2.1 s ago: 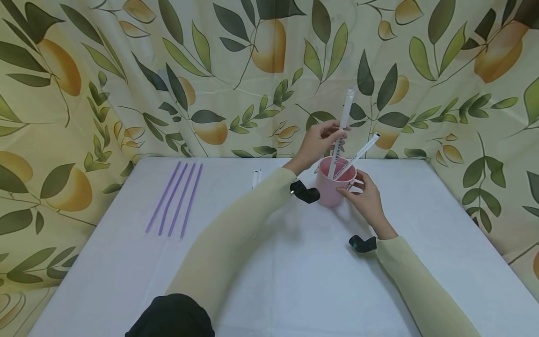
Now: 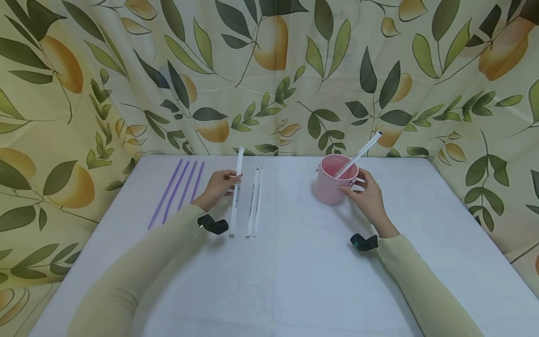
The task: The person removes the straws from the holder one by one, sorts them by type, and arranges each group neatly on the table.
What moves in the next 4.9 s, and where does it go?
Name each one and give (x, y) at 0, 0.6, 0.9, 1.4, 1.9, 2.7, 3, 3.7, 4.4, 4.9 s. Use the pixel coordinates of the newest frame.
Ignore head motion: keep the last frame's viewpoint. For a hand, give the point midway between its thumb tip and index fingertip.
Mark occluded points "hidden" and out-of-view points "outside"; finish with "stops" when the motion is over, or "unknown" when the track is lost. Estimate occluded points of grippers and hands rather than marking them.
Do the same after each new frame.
white paper-wrapped straw: (237, 191) (242, 193) (244, 194) stops
left hand: (251, 177) (254, 183) (257, 183) (257, 185) (256, 186) (256, 188) (255, 188) (250, 184) (261, 167) (274, 162)

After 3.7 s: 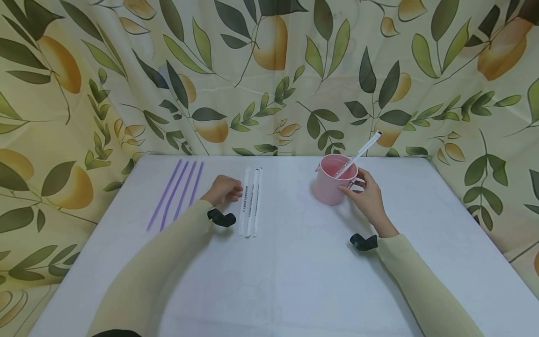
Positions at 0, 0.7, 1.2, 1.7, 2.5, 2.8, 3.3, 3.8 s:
left hand: (250, 184) (261, 167) (274, 163) (292, 159) (334, 153) (345, 153) (358, 155) (363, 155)

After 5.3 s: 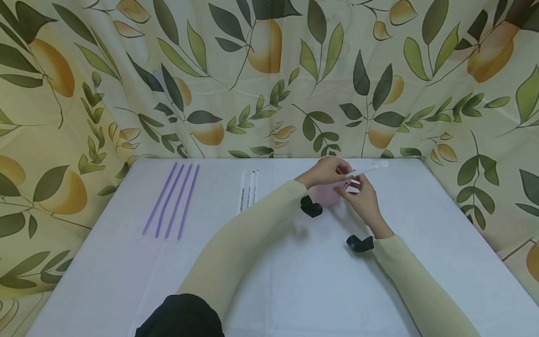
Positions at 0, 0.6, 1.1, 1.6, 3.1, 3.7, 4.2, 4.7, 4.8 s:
white paper-wrapped straw: (354, 174) (354, 160) (349, 146) (331, 128) (264, 155) (234, 183) (229, 197) stops
left hand: (359, 178) (362, 165) (359, 149) (344, 127) (276, 150) (247, 171) (241, 185) (239, 191) (240, 191)

